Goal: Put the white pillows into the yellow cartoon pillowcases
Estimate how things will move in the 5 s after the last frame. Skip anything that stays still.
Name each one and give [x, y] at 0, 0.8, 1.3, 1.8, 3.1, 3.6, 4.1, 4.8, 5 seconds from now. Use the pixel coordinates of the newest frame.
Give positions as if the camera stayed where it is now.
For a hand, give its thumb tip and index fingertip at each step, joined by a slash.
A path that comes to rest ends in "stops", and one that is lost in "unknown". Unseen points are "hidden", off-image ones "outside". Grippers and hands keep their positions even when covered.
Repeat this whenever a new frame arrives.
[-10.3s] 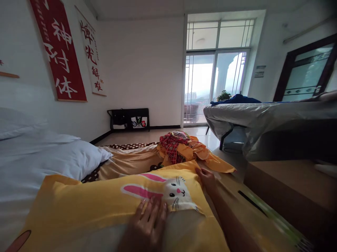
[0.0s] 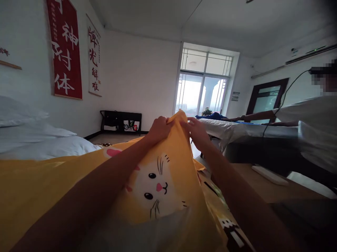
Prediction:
pillow in yellow cartoon rabbit pillowcase: [113, 206] [121, 202] [125, 199] [124, 192] [113, 201] [114, 204] stops
left hand: [174, 121]/[172, 128] [176, 126]/[177, 124] [176, 129]/[176, 128] [171, 124]/[171, 123] [121, 172]/[121, 166] [121, 175]/[122, 169] stops
right hand: [180, 122]/[181, 123] [177, 139]/[178, 144] [182, 160]/[185, 167] [182, 168]/[182, 176] [185, 206]/[188, 215] unknown

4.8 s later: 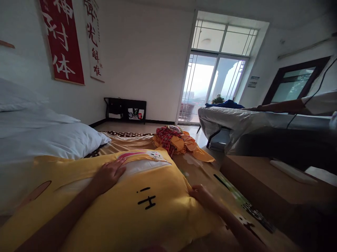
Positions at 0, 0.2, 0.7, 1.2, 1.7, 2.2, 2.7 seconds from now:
pillow in yellow cartoon rabbit pillowcase: [118, 196] [118, 195] [118, 195] [118, 196] [118, 196] [119, 197] [121, 188]
left hand: [126, 167]/[127, 160] [125, 167]/[126, 160] [125, 168]/[126, 160] [125, 168]/[126, 160] [125, 168]/[126, 160] [127, 171]/[125, 154] [103, 156]/[108, 155]
right hand: [190, 192]/[190, 197] [190, 194]/[189, 199] [180, 192]/[180, 194] [187, 192]/[190, 198] [174, 175]/[171, 170] [156, 194]/[151, 179] [158, 175]/[157, 178]

